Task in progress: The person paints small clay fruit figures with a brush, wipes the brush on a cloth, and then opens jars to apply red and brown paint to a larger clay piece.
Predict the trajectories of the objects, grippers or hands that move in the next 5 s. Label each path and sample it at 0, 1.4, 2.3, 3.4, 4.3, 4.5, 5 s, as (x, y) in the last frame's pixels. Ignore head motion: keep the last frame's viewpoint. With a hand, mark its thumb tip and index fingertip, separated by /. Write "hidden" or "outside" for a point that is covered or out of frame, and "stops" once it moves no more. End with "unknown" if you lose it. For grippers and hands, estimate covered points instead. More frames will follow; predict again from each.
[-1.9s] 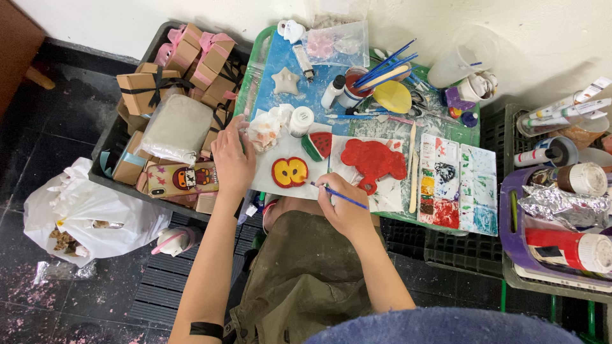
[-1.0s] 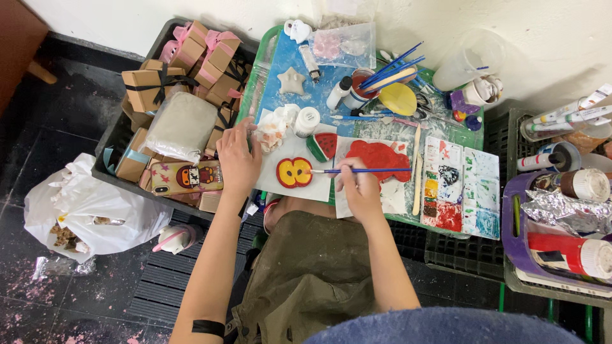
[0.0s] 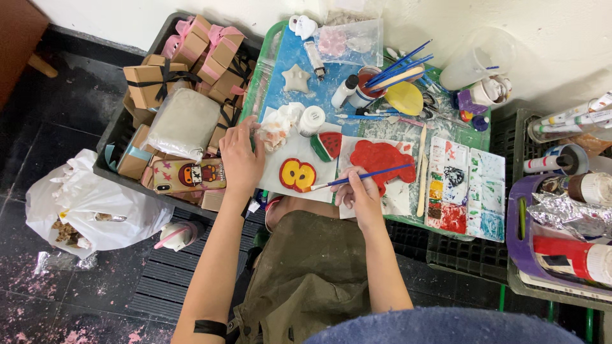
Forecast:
blue-handled paintbrush: (360, 178) (320, 156) (488, 197) (453, 226) (323, 196) stops
right hand: (354, 172)/(345, 179) (300, 152)/(299, 149) (488, 191)/(481, 186) (451, 212)/(430, 208) (314, 189)/(310, 180) (310, 194)/(306, 186) (310, 193)/(302, 189)

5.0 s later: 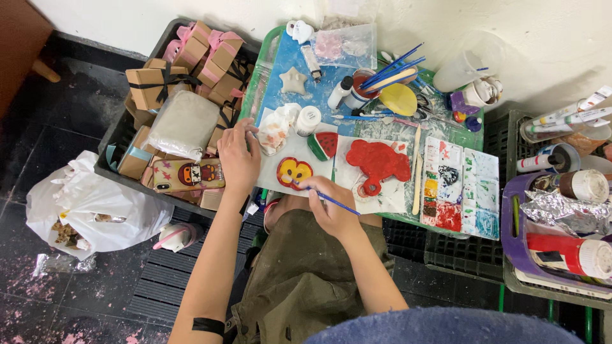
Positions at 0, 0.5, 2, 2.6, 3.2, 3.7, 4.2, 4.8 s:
blue-handled paintbrush: (324, 197) (323, 203) (347, 217) (326, 231) (336, 219) (331, 222) (334, 224) (348, 206)
left hand: (250, 135)/(251, 120) (251, 133)/(251, 119) (252, 135)/(254, 121) (252, 136)/(254, 122) (251, 135)/(251, 119) (266, 166)/(262, 141) (282, 195)/(265, 154) (281, 192)/(271, 149)
right hand: (310, 189)/(302, 186) (311, 199)/(306, 194) (341, 214)/(336, 205) (322, 228)/(315, 221) (332, 216)/(325, 204) (329, 219)/(322, 208) (328, 220)/(320, 211) (342, 205)/(334, 199)

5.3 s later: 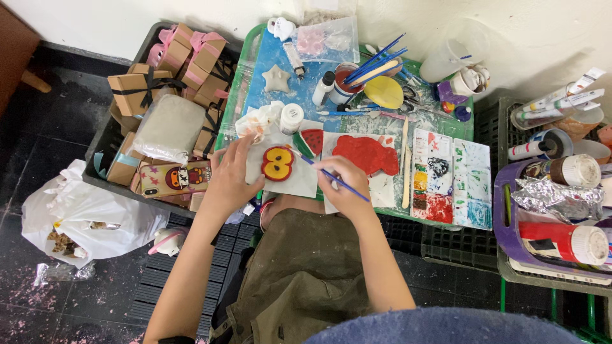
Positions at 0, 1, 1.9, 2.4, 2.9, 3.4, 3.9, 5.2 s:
blue-handled paintbrush: (329, 175) (333, 189) (331, 211) (326, 208) (321, 210) (313, 223) (330, 210) (333, 208)
left hand: (262, 177)/(251, 133) (247, 154)/(246, 136) (247, 153)/(249, 138) (245, 154)/(249, 137) (244, 155)/(246, 136) (244, 154)/(247, 137) (245, 154)/(246, 137) (276, 186)/(264, 137)
right hand: (320, 174)/(318, 167) (325, 183)/(320, 181) (322, 208)/(315, 204) (318, 209)/(313, 202) (311, 212)/(307, 203) (306, 217)/(302, 210) (325, 204)/(320, 200) (329, 204)/(324, 198)

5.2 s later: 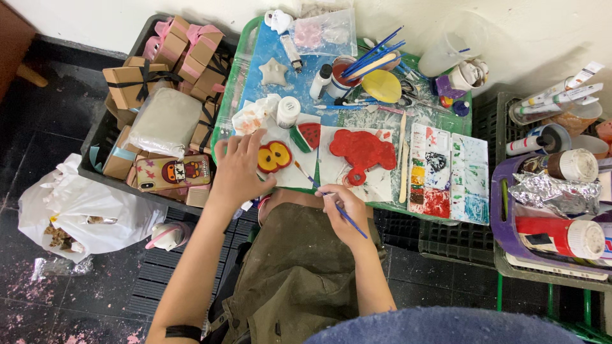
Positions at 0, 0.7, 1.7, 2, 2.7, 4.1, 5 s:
blue-handled paintbrush: (331, 201) (323, 168) (321, 184) (335, 191) (327, 191) (322, 183) (313, 149)
left hand: (273, 179)/(261, 129) (265, 177)/(257, 133) (265, 175)/(253, 133) (264, 175)/(253, 133) (265, 176)/(251, 133) (250, 159)/(242, 133) (251, 156)/(241, 132)
right hand: (326, 197)/(321, 191) (316, 157)/(319, 162) (312, 183)/(315, 179) (326, 187)/(330, 185) (318, 186)/(321, 184) (314, 182)/(318, 176) (303, 148)/(302, 148)

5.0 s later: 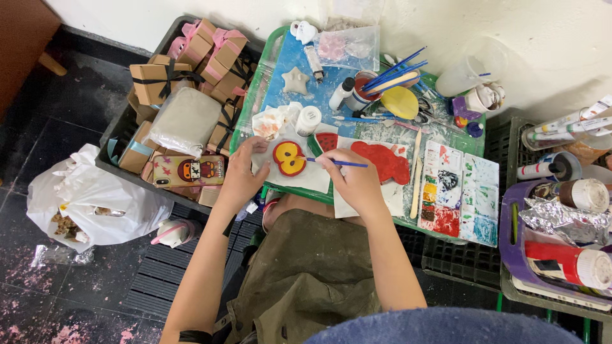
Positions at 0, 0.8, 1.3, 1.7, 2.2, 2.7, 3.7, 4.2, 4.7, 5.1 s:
blue-handled paintbrush: (333, 161) (324, 150) (332, 146) (327, 153) (320, 157) (326, 152) (323, 140) (325, 155) (341, 158) (327, 145)
left hand: (269, 164)/(262, 139) (268, 163)/(262, 138) (268, 162)/(261, 136) (268, 162)/(262, 137) (268, 162)/(262, 138) (268, 162)/(262, 138) (268, 163)/(261, 137) (267, 164)/(261, 138) (267, 163)/(262, 140) (258, 137)/(250, 122)
right hand: (323, 160)/(322, 159) (316, 149)/(317, 150) (325, 140)/(322, 145) (315, 149)/(313, 155) (308, 155)/(306, 159) (315, 149)/(312, 158) (321, 132)/(314, 142) (322, 147)/(315, 154) (358, 147)/(341, 158) (326, 138)/(318, 139)

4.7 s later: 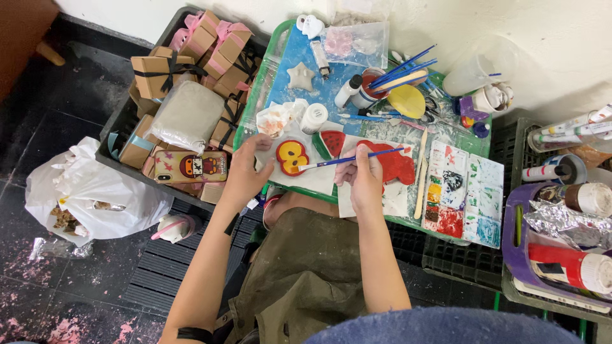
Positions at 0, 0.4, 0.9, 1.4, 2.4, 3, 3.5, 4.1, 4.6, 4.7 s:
blue-handled paintbrush: (348, 159) (334, 145) (298, 140) (357, 148) (329, 152) (328, 149) (341, 148) (422, 226) (451, 267) (444, 262)
left hand: (273, 162)/(268, 139) (264, 136)/(257, 121) (266, 139)/(258, 122) (266, 135)/(256, 120) (264, 135)/(249, 112) (263, 133)/(248, 111) (263, 134)/(247, 112) (262, 139)/(248, 118) (274, 191)/(271, 178) (275, 192)/(273, 180)
right hand: (365, 148)/(348, 159) (333, 139)/(325, 139) (293, 138)/(296, 135) (366, 142)/(353, 147) (324, 150)/(324, 148) (321, 147)/(321, 145) (330, 143)/(329, 142) (444, 230)/(430, 228) (462, 270)/(450, 263) (459, 269)/(446, 262)

